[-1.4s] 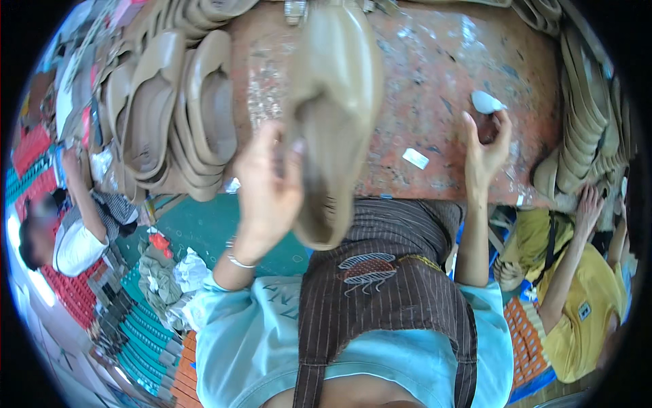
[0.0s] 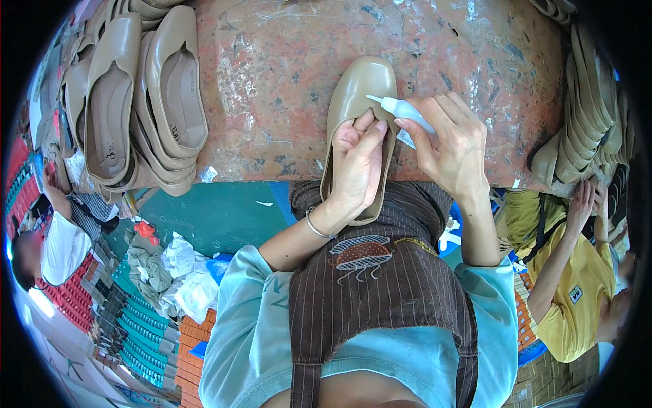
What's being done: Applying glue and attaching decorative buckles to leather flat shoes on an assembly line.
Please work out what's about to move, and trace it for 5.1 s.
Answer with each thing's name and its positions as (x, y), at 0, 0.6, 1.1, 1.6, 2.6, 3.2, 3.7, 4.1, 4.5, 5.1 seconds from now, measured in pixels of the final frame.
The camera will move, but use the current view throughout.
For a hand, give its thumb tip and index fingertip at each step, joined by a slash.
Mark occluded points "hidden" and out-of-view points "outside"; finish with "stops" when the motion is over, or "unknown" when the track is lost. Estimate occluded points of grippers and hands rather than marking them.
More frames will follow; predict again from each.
beige leather flat shoe: (359, 138) (358, 137) (360, 138) (361, 137) (359, 137) (354, 140) (64, 159) (60, 108) stops
beige leather flat shoe: (110, 100) (110, 100) (110, 100) (110, 100) (110, 100) (110, 100) (110, 100) (102, 104) (240, 113) (367, 144)
small white glue bottle: (405, 111) (432, 104) (497, 86) (497, 86) (497, 86) (497, 86) (497, 86) (497, 86) (497, 90) (434, 128)
beige decorative bow buckle: hidden hidden hidden outside (367, 91) (367, 84) (25, 156) hidden hidden hidden
left hand: (381, 123)/(379, 100) (378, 123)/(377, 103) (380, 129)/(375, 108) (381, 127)/(376, 106) (384, 122)/(388, 98) (359, 93)/(375, 86) unknown
right hand: (405, 119)/(416, 111) (435, 115)/(441, 105) (497, 111)/(526, 108) (407, 2)/(418, 1) (390, 108)/(383, 86) (396, 109)/(378, 91) (448, 121)/(436, 106) (487, 126)/(508, 122) (482, 88)/(495, 88) (426, 136)/(434, 120)

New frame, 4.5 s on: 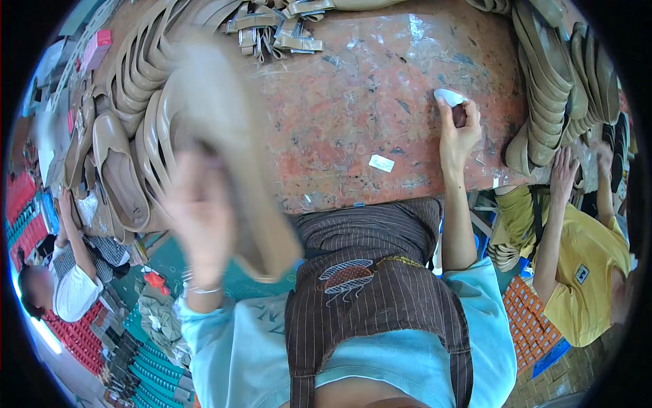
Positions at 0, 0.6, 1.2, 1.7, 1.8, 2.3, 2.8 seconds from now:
beige leather flat shoe: (229, 158) (345, 177) (351, 171) stops
small white glue bottle: (450, 98) (391, 148) (376, 134) (372, 135) (375, 135) (375, 135) (438, 85)
left hand: (204, 165)/(206, 168) (356, 174)/(350, 149) (365, 157)/(352, 132) (365, 156)/(353, 129) (365, 156)/(354, 129) (365, 157)/(354, 131) (363, 157)/(351, 134)
right hand: (439, 101)/(452, 97) (391, 158)/(395, 141) (386, 143)/(387, 130) (386, 144)/(387, 133) (387, 145)/(388, 133) (389, 143)/(392, 133) (433, 95)/(439, 80)

